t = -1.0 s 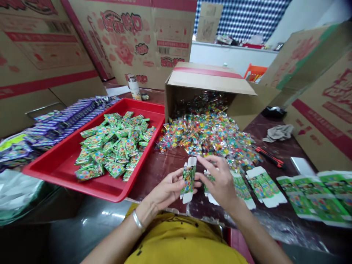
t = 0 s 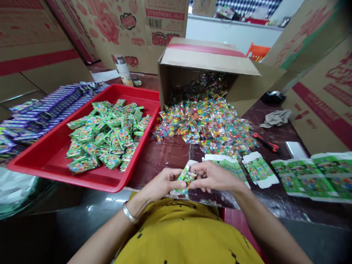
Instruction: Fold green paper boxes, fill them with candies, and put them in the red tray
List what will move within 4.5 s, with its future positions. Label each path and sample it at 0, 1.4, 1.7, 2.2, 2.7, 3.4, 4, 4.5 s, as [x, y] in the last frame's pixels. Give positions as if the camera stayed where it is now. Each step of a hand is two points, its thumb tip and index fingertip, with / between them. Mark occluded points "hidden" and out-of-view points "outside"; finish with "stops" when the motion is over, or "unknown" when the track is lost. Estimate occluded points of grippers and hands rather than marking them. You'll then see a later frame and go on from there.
small green paper box: [185, 178] [178, 176] [180, 176] [180, 179] [174, 164] [178, 164] [178, 173] [178, 171]
clear-wrapped candy packet: hidden hidden hidden hidden [203, 141] [180, 151] hidden hidden
left hand: [187, 185]/[192, 178] [178, 171]/[173, 160] [179, 173]/[177, 158] [178, 173]/[175, 170] [174, 168]/[173, 162] [178, 169]/[177, 162] [181, 172]/[177, 161] [178, 172]/[175, 156]
right hand: [191, 184]/[190, 179] [181, 165]/[183, 164] [181, 160]/[186, 162] [194, 156]/[193, 156] [205, 141]/[203, 140] [183, 151]/[180, 149] [182, 161]/[186, 161] [180, 157]/[183, 158]

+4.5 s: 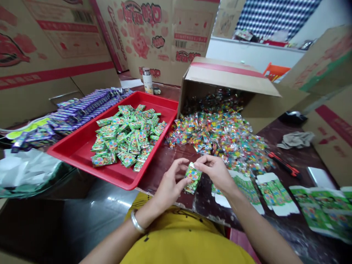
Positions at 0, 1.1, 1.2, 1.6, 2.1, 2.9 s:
small green paper box: hidden [222, 181] [222, 181] [222, 181] [222, 178] [198, 177]
fanned stack of flat green boxes: [243, 191] [243, 191] [237, 186] [240, 187] [238, 188] [219, 191]
small stack of flat green boxes: [276, 194] [276, 194] [276, 194] [276, 194] [264, 192] [251, 194]
left hand: [192, 180]/[190, 164] [176, 164]/[179, 155] [196, 188]/[201, 184] [203, 203]/[209, 198] [226, 219]/[236, 203] [194, 210]/[201, 205]
right hand: [194, 165]/[197, 167] [228, 169]/[228, 169] [224, 177]/[227, 172] [224, 176]/[230, 168] [259, 184]/[268, 181] [193, 168]/[192, 165]

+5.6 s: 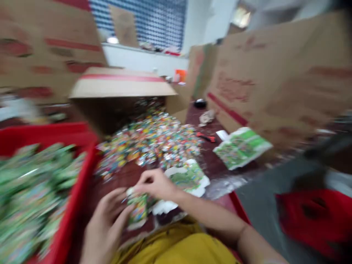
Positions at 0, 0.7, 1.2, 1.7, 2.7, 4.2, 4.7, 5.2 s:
small green paper box: [137, 208] [128, 220] [129, 206] [129, 206] [130, 209] hidden outside outside
small green paper box: hidden [137, 205] [137, 205] [137, 205] [137, 205] [137, 205] [141, 205] [119, 224]
left hand: [133, 208]/[125, 195] [121, 219]/[113, 221] [122, 220]/[122, 212] [128, 209]/[129, 209] [130, 210]/[128, 198] unknown
right hand: [129, 197]/[135, 193] [145, 177]/[147, 175] [157, 162]/[159, 162] [152, 164]/[152, 163] [129, 198]/[129, 200] [149, 175]/[148, 173] [143, 191]/[147, 182] [135, 193]/[132, 186]

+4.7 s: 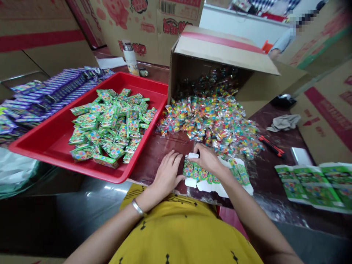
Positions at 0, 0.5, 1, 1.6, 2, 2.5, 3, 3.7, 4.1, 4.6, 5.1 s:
small green paper box: [190, 170] [186, 175] [181, 167] [182, 168] [180, 173] [181, 174] [182, 170] [185, 162] [187, 165] [184, 167] [183, 171]
clear-wrapped candy packet: hidden hidden hidden hidden hidden hidden [211, 140] [195, 153] hidden hidden hidden
left hand: [186, 176]/[185, 157] [185, 173]/[190, 164] [186, 171]/[189, 169] [182, 168]/[178, 154] [180, 169]/[176, 160] [181, 171]/[179, 155] [178, 166]/[169, 163] [183, 170]/[182, 163] [188, 174]/[185, 164] [185, 172]/[181, 156] [183, 170]/[175, 158]
right hand: [190, 159]/[195, 154] [194, 159]/[192, 151] [191, 168]/[194, 162] [188, 161]/[187, 153] [187, 160]/[190, 158] [184, 158]/[188, 162] [205, 144]/[208, 141] [198, 152]/[197, 154] [190, 152]/[191, 156] [188, 163]/[188, 159] [185, 161]/[189, 161]

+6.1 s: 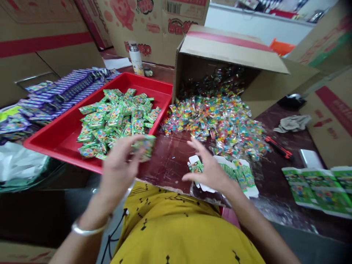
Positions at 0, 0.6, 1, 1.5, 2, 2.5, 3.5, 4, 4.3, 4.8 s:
small green paper box: [196, 169] [197, 172] [191, 172] [187, 172] [185, 165] [185, 168] [183, 173] [186, 161] [184, 159] [187, 157]
clear-wrapped candy packet: hidden hidden hidden hidden hidden hidden hidden hidden [215, 137] [192, 149]
left hand: [145, 152]/[144, 139] [198, 185]/[192, 154] [189, 169]/[187, 169] [188, 178]/[195, 164] [186, 163]/[181, 155] [185, 168]/[186, 159] [184, 168]/[185, 158] [183, 161]/[177, 151] [187, 166]/[186, 159] [189, 164]/[186, 154]
right hand: [187, 175]/[193, 143] [193, 168]/[197, 157] [198, 152]/[204, 152] [191, 177]/[191, 166] [192, 161]/[192, 159] [190, 159]/[191, 161] [186, 166]/[186, 165] [219, 152]/[211, 149] [215, 138]/[217, 140] [195, 147]/[193, 149]

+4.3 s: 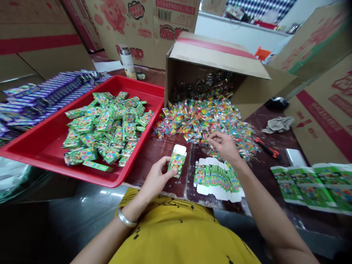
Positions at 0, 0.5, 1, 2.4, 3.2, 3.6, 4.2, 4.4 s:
small green paper box: [177, 163] [178, 160] [178, 167] [111, 141] hidden hidden hidden hidden
small green paper box: [200, 175] [200, 175] [200, 175] [200, 175] [203, 170] [194, 177] [188, 167] [187, 168]
clear-wrapped candy packet: [206, 139] [183, 152] hidden hidden hidden hidden hidden hidden
left hand: [179, 169]/[178, 162] [181, 167]/[177, 157] [181, 165]/[177, 158] [113, 144]/[113, 133] [201, 180]/[196, 161] [197, 175]/[199, 167] [190, 167]/[192, 164] [188, 166]/[185, 158]
right hand: [207, 140]/[208, 142] [185, 150]/[184, 152] [182, 154]/[182, 156] [191, 165]/[204, 132] [206, 157]/[208, 160] [206, 159]/[205, 151] [198, 168]/[201, 156] [195, 165]/[194, 166]

